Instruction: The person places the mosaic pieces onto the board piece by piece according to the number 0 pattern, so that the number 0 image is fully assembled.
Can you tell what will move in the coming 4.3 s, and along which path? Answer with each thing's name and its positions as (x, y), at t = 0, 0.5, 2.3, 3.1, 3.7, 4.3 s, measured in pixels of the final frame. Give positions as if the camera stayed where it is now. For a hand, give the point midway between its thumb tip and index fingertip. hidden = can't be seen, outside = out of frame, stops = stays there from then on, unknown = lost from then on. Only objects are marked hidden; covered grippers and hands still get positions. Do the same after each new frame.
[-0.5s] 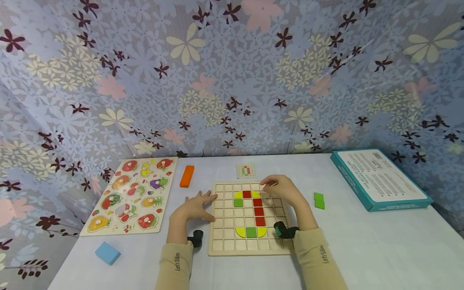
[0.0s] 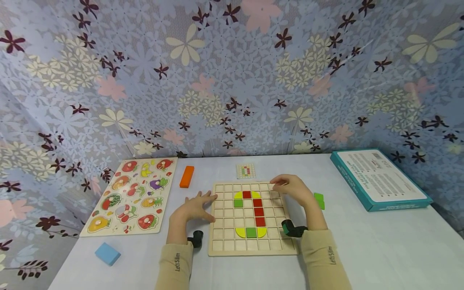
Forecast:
green square mosaic tile: (319, 197) hidden (318, 197) (311, 189) (297, 184) (285, 184)
right hand: (277, 184) (289, 182) (324, 195) (315, 186) (303, 181) (292, 180)

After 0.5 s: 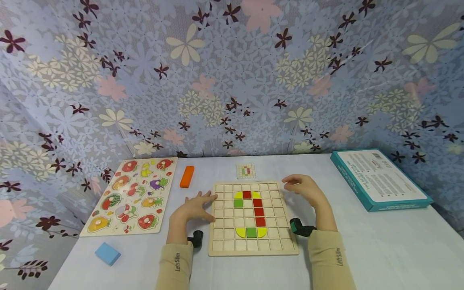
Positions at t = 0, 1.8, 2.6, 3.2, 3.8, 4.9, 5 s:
green square mosaic tile: hidden (318, 197) (312, 189) (297, 184) (285, 184) (255, 193) (250, 194)
right hand: (289, 182) (324, 195) (315, 186) (304, 181) (292, 180) (260, 187) (257, 191)

